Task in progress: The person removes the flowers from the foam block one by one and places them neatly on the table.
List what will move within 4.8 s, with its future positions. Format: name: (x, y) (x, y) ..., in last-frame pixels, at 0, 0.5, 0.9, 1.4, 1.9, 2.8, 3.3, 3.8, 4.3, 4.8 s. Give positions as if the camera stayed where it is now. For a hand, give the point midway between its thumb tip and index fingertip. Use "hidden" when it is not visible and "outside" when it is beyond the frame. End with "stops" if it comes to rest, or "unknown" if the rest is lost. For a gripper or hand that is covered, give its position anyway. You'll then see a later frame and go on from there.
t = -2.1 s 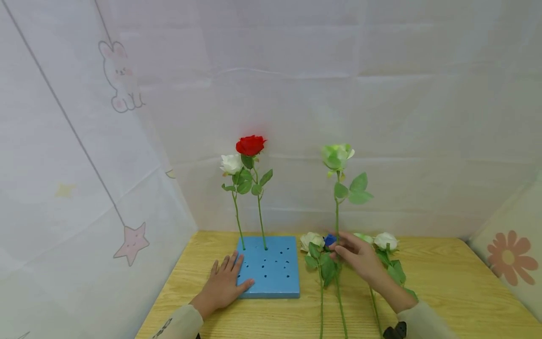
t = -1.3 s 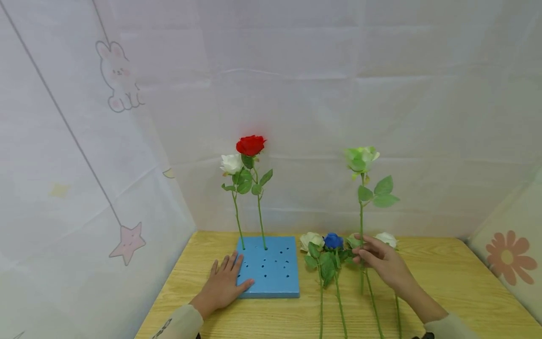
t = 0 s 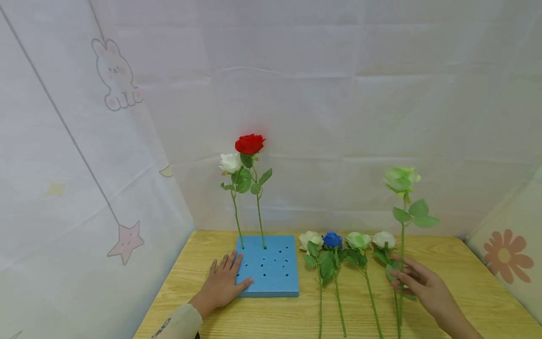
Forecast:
light green rose: (403, 227) (417, 236) (425, 241) (430, 248) (432, 252) (430, 263) (424, 269) (419, 273) (413, 271) (414, 271)
right hand: (392, 265) (402, 273) (414, 281) (421, 287) (426, 293) (428, 302) (424, 305) (420, 308) (411, 304) (417, 306)

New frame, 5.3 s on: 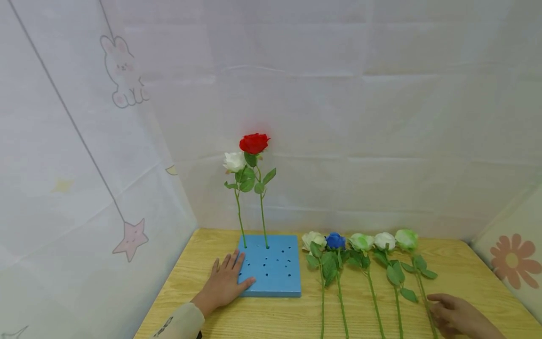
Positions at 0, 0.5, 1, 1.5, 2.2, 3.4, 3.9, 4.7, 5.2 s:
right hand: (422, 303) (401, 282) (381, 271) (363, 259) (342, 254) (314, 241) (300, 236) (284, 228) (279, 224)

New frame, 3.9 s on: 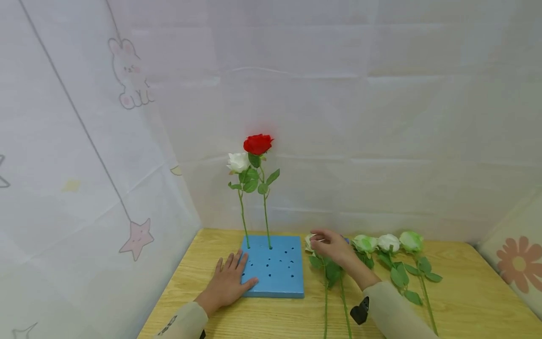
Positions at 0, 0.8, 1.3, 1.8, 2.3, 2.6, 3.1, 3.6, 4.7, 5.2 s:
red rose: (265, 189) (265, 189) (265, 189) (265, 189) (265, 189) (265, 189) (265, 189) (266, 189) (272, 178) (279, 176)
right hand: (303, 237) (288, 229) (282, 224) (276, 220) (265, 218) (261, 216) (257, 218) (256, 221) (259, 214) (266, 213)

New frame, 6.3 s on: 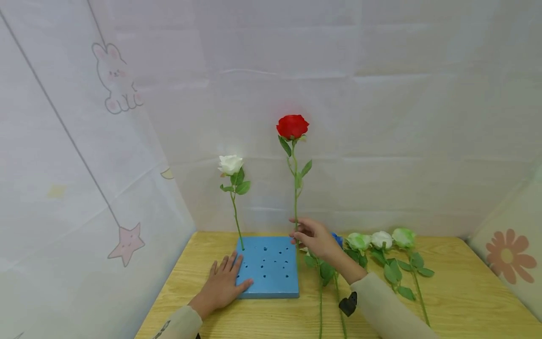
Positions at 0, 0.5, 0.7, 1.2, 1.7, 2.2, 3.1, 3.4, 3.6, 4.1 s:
red rose: (296, 182) (314, 194) (323, 199) (345, 213) (366, 224) (384, 232) (422, 245) (431, 248) (437, 251) (450, 256)
right hand: (284, 227) (303, 242) (312, 247) (335, 263) (357, 273) (374, 282) (415, 296) (423, 298) (430, 300) (443, 303)

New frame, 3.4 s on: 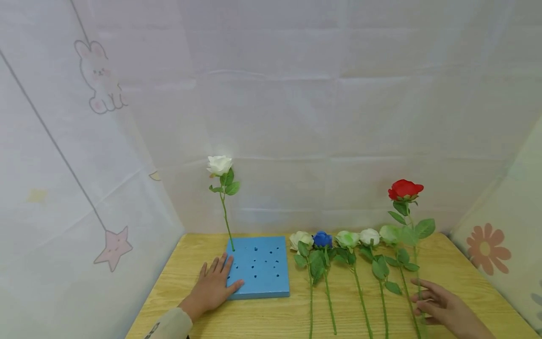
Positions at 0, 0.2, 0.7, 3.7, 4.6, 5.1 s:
red rose: (415, 243) (421, 246) (433, 250) (424, 270) stops
right hand: (409, 291) (415, 293) (427, 295) unknown

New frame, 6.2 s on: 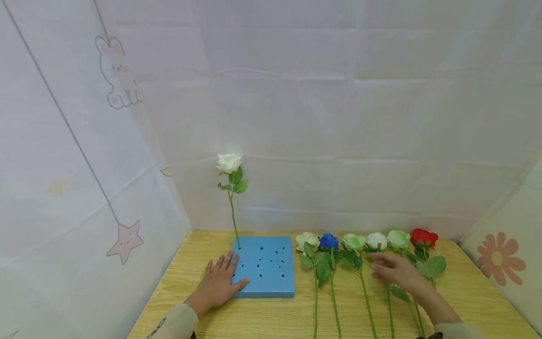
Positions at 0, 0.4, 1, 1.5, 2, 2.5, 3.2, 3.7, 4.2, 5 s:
right hand: (364, 261) (354, 256) (338, 250) (326, 246) (316, 241) (303, 237) (283, 230) (268, 226) (255, 223) (242, 220)

